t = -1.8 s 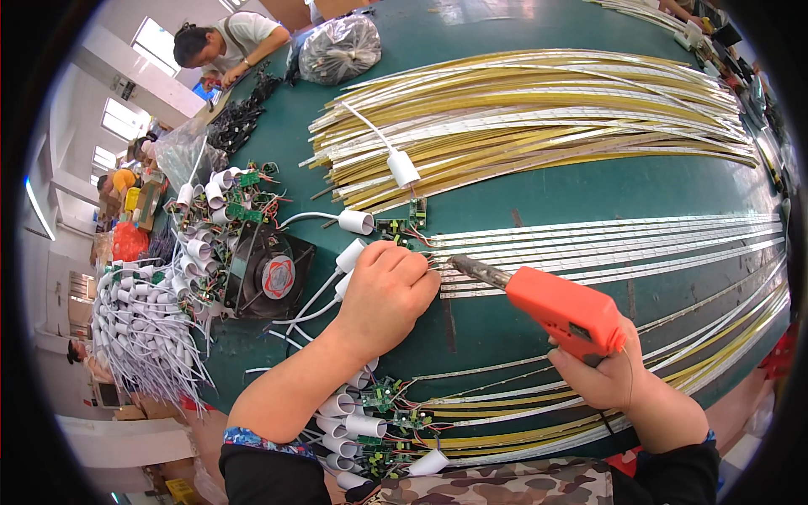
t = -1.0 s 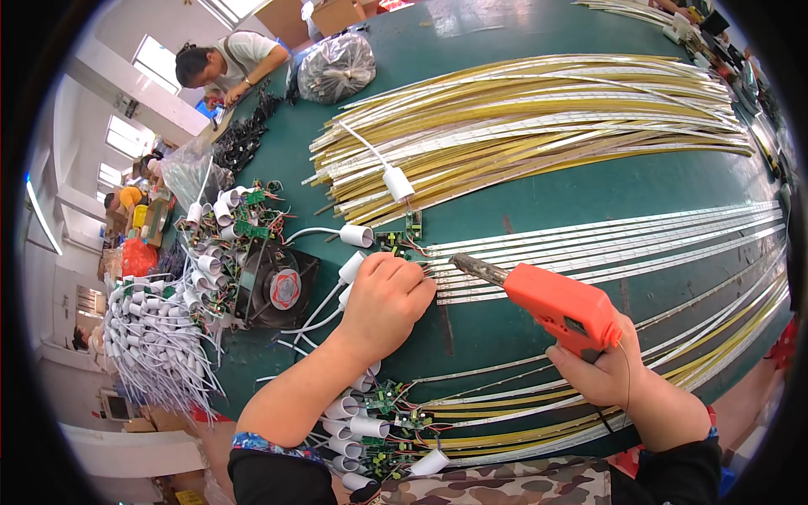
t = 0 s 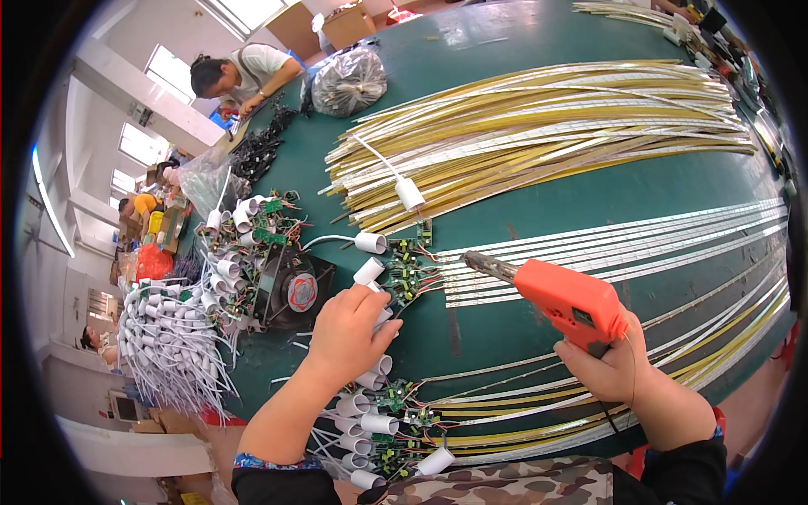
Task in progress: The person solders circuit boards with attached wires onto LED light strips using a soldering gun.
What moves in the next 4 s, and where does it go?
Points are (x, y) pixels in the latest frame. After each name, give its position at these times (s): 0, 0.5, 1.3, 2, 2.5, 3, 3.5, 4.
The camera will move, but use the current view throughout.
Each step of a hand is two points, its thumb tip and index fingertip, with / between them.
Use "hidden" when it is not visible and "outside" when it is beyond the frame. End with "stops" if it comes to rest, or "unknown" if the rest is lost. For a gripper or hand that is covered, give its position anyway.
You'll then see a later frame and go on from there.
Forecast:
orange soldering gun: (562, 299) (577, 288) (590, 278) (626, 250) (622, 249) (645, 244) (577, 330) (548, 349)
white socket with wired circuit board: (380, 321) (386, 331) (330, 294) (403, 218) stops
white socket with wired circuit board: hidden hidden hidden hidden (232, 310) (162, 317) (443, 403) (499, 380)
left hand: (395, 326)/(386, 300) (395, 345)/(386, 310) (401, 298)/(414, 279) (196, 334)/(183, 320) (227, 319)/(225, 293) (164, 321)/(149, 292) (476, 340)/(516, 321) (531, 320)/(544, 328)
right hand: (560, 354)/(564, 299) (569, 347)/(574, 297) (583, 336)/(585, 290) (616, 305)/(623, 254) (611, 299)/(618, 249) (627, 295)/(623, 258) (559, 375)/(554, 305) (539, 370)/(547, 282)

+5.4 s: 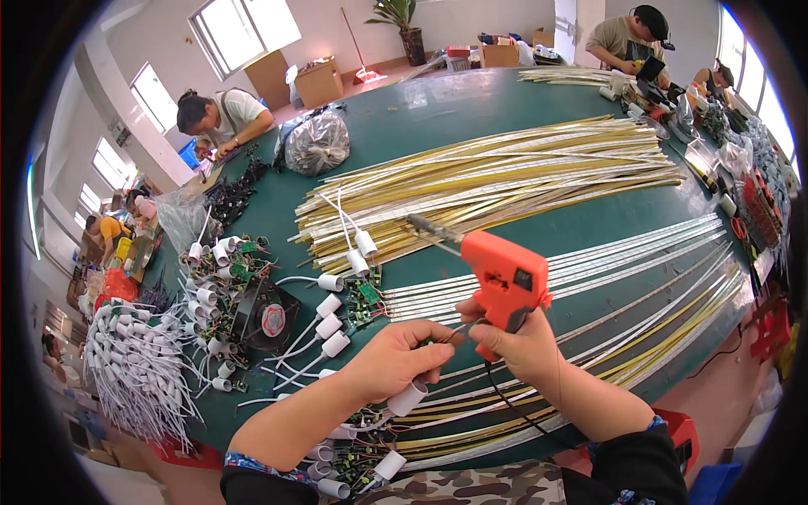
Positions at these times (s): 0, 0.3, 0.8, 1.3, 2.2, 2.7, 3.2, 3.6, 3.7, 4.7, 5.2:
orange soldering gun: (502, 269) (484, 290) (499, 281) (489, 286) (550, 273) (515, 301) (475, 338) (473, 342) (471, 344) (481, 334) (483, 332)
white socket with wired circuit board: (408, 398) (415, 400) (423, 356) (419, 384) (333, 335) hidden hidden hidden hidden hidden hidden
left hand: (451, 350)/(455, 347) (459, 352)/(451, 349) (451, 341)/(439, 334) (451, 338)/(447, 337) (335, 339)/(345, 327) (376, 336)/(385, 328) stops
right hand: (473, 329)/(471, 303) (459, 346)/(461, 307) (462, 334)/(472, 314) (456, 335)/(472, 307) (506, 329)/(513, 296) (504, 355)/(495, 311) (481, 377)/(468, 346) (477, 382)/(468, 342) (477, 382)/(467, 341) (483, 376)/(476, 329) (487, 369)/(477, 334)

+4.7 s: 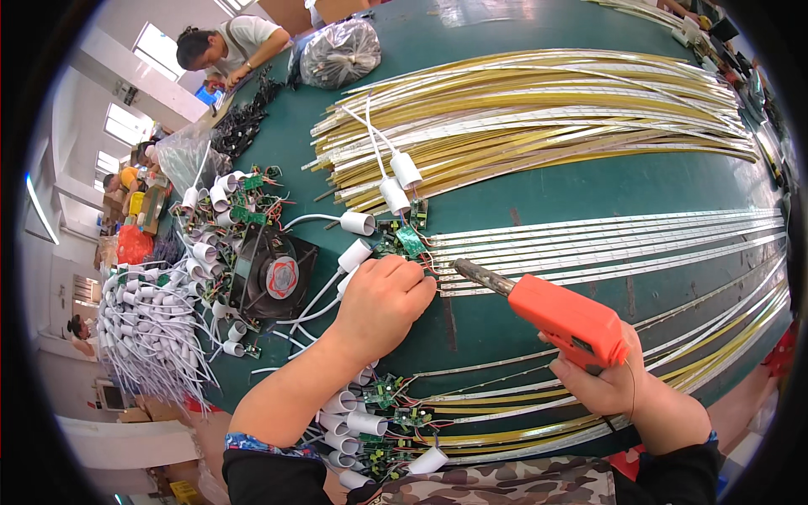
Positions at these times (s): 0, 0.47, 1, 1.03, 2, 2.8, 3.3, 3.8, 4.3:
orange soldering gun: (561, 316) (564, 313) (565, 309) (565, 309) (564, 307) (544, 314) (558, 309) (542, 315) (557, 308)

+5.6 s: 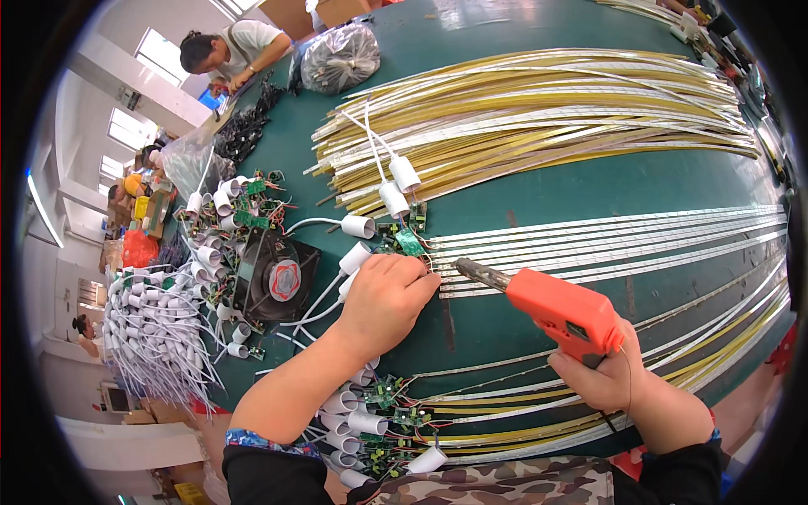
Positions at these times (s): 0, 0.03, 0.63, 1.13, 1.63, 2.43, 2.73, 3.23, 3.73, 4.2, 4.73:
orange soldering gun: (559, 308) (559, 308) (547, 313) (544, 317) (567, 302) (576, 300) (578, 299) (586, 292) (598, 285) (632, 266) (636, 252)
white socket with wired circuit board: hidden hidden hidden hidden hidden hidden hidden (369, 321) (371, 321) (387, 217) (387, 217)
white socket with wired circuit board: (237, 350) (237, 350) (237, 350) (237, 350) (237, 350) (237, 350) (237, 350) (237, 350) (237, 350) (239, 341) (242, 331)
left hand: (425, 289)/(435, 281) (426, 289)/(436, 280) (422, 289)/(434, 282) (423, 292)/(433, 284) (423, 292)/(435, 284) (420, 292)/(435, 283) (420, 291)/(433, 280) (375, 330)/(359, 303) (368, 335)/(363, 320) (271, 244)/(276, 224) (261, 361)/(261, 338)
right hand: (552, 361)/(557, 303) (552, 362)/(557, 303) (543, 365)/(546, 308) (541, 364)/(543, 309) (559, 360)/(559, 316) (575, 352)/(569, 300) (570, 358)/(573, 303) (582, 348)/(576, 296) (592, 339)/(587, 290) (614, 326)/(622, 271) (618, 311)/(624, 265)

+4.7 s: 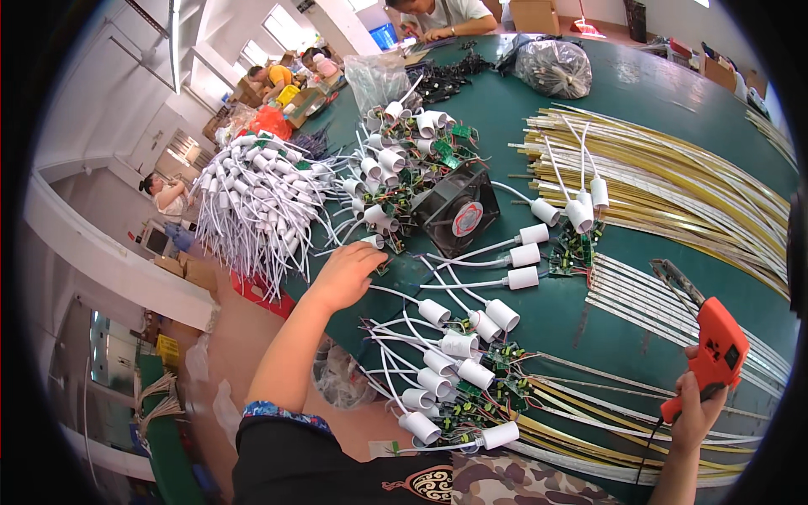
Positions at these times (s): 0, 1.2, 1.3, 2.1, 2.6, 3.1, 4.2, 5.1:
orange soldering gun: (718, 338) (658, 383) (647, 400) (739, 332) (723, 337) (758, 339) (696, 338) (656, 363)
white socket with wired circuit board: (371, 242) (610, 396) (607, 409) (614, 397) (610, 401) (567, 266) hidden hidden
left hand: (369, 278)/(385, 258) (648, 327)/(641, 339) (657, 342)/(647, 353) (647, 366)/(653, 342) (654, 364)/(654, 352) (567, 270)/(572, 239) (560, 295)/(573, 291) (564, 301)/(575, 296)
right hand: (689, 378)/(706, 345) (623, 392)/(685, 347) (634, 396)/(671, 350) (690, 348)/(701, 335) (669, 365)/(685, 344) (707, 360)/(721, 344) (667, 384)/(679, 337) (635, 402)/(653, 358)

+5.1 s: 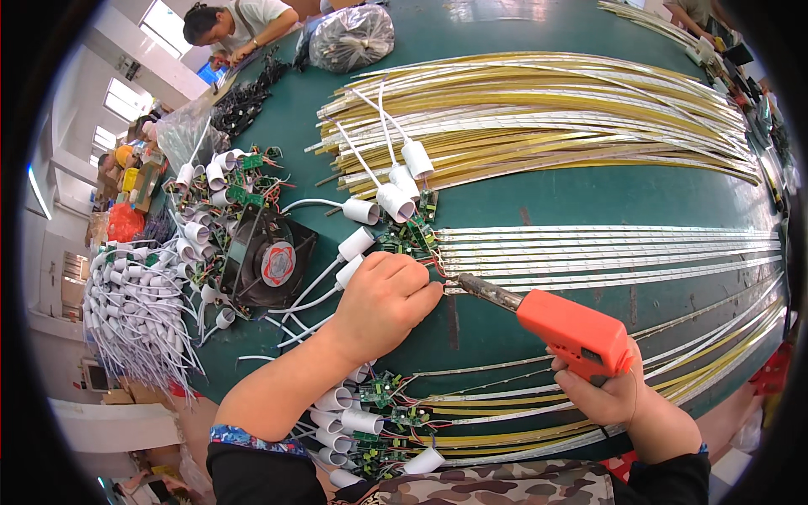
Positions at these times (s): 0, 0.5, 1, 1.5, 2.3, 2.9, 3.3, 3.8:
left hand: (426, 299)/(435, 289) (423, 301)/(433, 291) (422, 301)/(431, 291) (421, 301)/(434, 290) (422, 300)/(432, 291) (413, 289)/(421, 279) (424, 296)/(429, 285) (430, 290)/(429, 284)

